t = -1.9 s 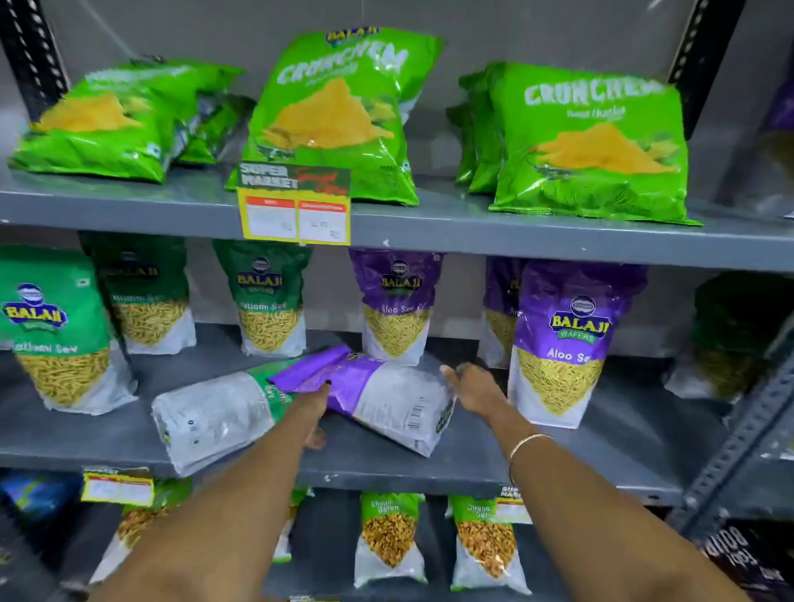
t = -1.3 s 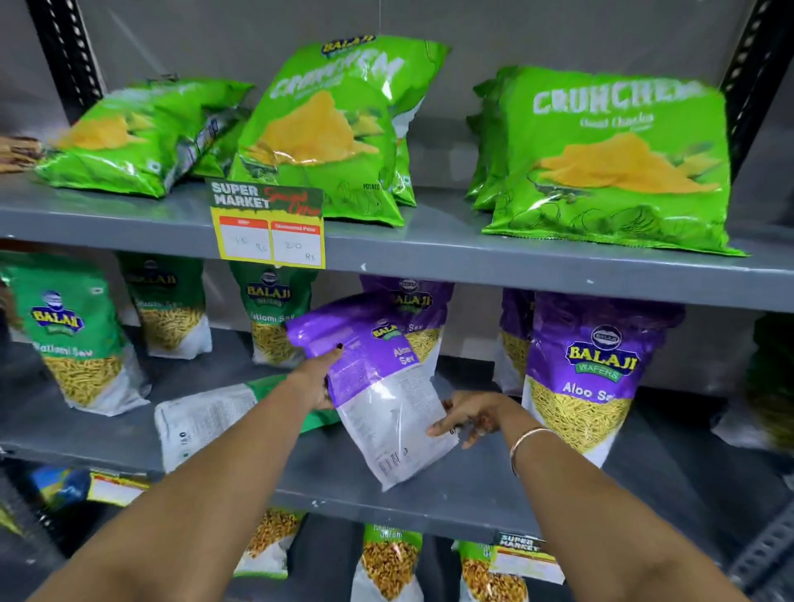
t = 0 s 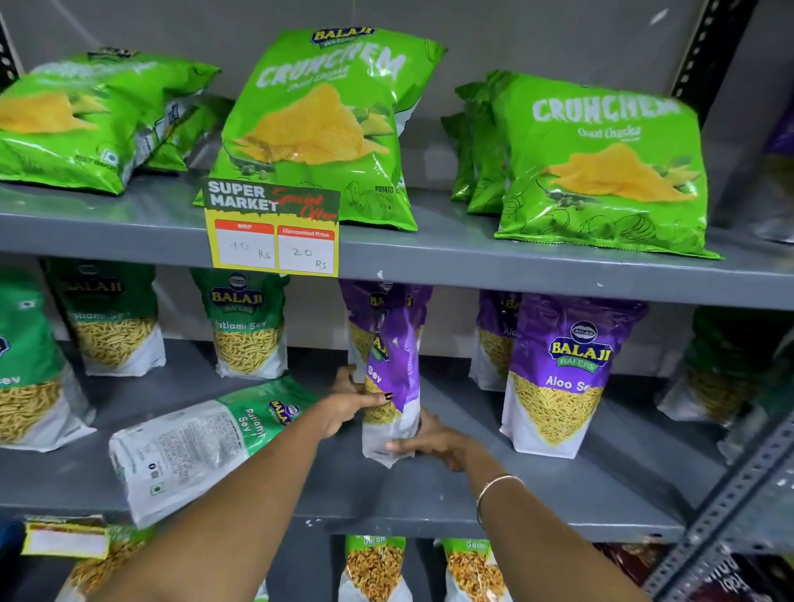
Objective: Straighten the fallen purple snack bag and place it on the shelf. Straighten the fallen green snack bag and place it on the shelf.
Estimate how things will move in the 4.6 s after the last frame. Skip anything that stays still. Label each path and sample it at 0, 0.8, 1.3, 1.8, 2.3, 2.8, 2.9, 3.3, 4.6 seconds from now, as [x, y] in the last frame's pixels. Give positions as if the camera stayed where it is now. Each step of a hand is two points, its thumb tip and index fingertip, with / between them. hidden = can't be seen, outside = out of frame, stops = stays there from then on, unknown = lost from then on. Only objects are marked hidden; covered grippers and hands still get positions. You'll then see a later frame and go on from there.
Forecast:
purple Aloo Sev snack bag: [388, 372] [401, 368] stops
green Ratlami Sev snack bag: [208, 444] [208, 444] [218, 447] [201, 434] [197, 355] [215, 356] [202, 356] [212, 362] [222, 355]
left hand: [386, 403]/[365, 372] [396, 407]/[366, 383] [209, 404]/[193, 412] [151, 438]/[144, 437] [175, 416]/[169, 400] [168, 430]/[182, 406] [156, 433]/[175, 416] [188, 400]/[192, 394] [145, 430]/[137, 433]
right hand: [381, 454]/[393, 418] [416, 425]/[413, 391] [322, 446]/[331, 467] [284, 404]/[278, 405] [250, 322]/[255, 314] [226, 427]/[219, 424] [211, 431]/[212, 427] [185, 426]/[244, 389] [245, 445]/[259, 440]

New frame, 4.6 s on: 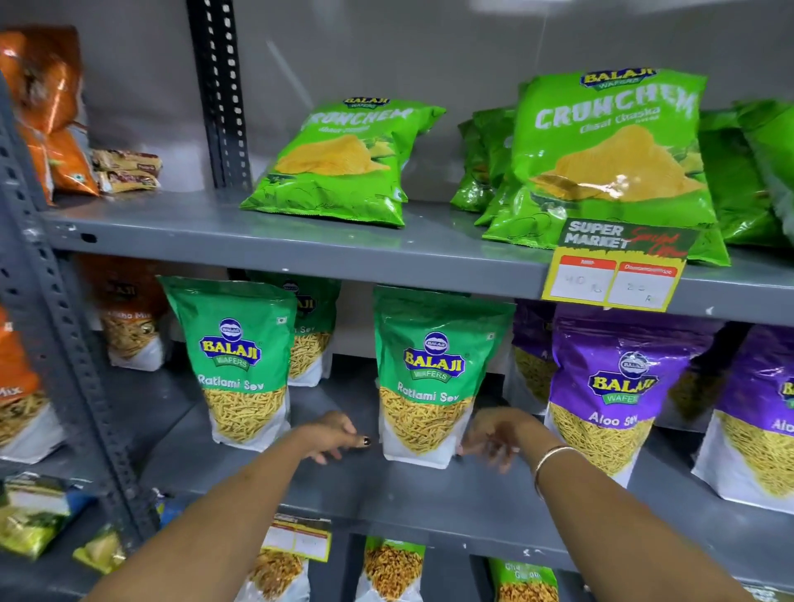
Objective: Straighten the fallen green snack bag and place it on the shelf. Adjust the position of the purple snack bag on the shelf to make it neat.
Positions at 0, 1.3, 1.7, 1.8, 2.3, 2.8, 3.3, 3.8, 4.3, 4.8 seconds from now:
purple Aloo Sev snack bag: [614, 400] [614, 400] [614, 400] [614, 400] [614, 400] [614, 400] [614, 400] [614, 400] [606, 400] [627, 428]
green Ratlami Sev snack bag: [431, 376] [431, 376] [431, 376] [431, 376] [432, 372] [424, 401] [419, 414] [408, 423] stops
green Ratlami Sev snack bag: [236, 362] [215, 393] [206, 394] stops
left hand: [360, 442]/[347, 443] [199, 461]/[202, 422] [199, 519]/[168, 534] [270, 510]/[250, 523] [402, 440]/[378, 413] [392, 473]/[373, 447] [383, 484]/[366, 459] [393, 540]/[369, 540] [574, 466]/[526, 431] [598, 496]/[564, 468]
right hand: [457, 465]/[464, 461] [224, 454]/[262, 422] [295, 459]/[350, 443] [358, 461]/[409, 446] [442, 439]/[466, 413] [432, 479]/[445, 436] [425, 497]/[442, 456] [489, 509]/[511, 503] [615, 466]/[628, 440] [635, 498]/[652, 475]

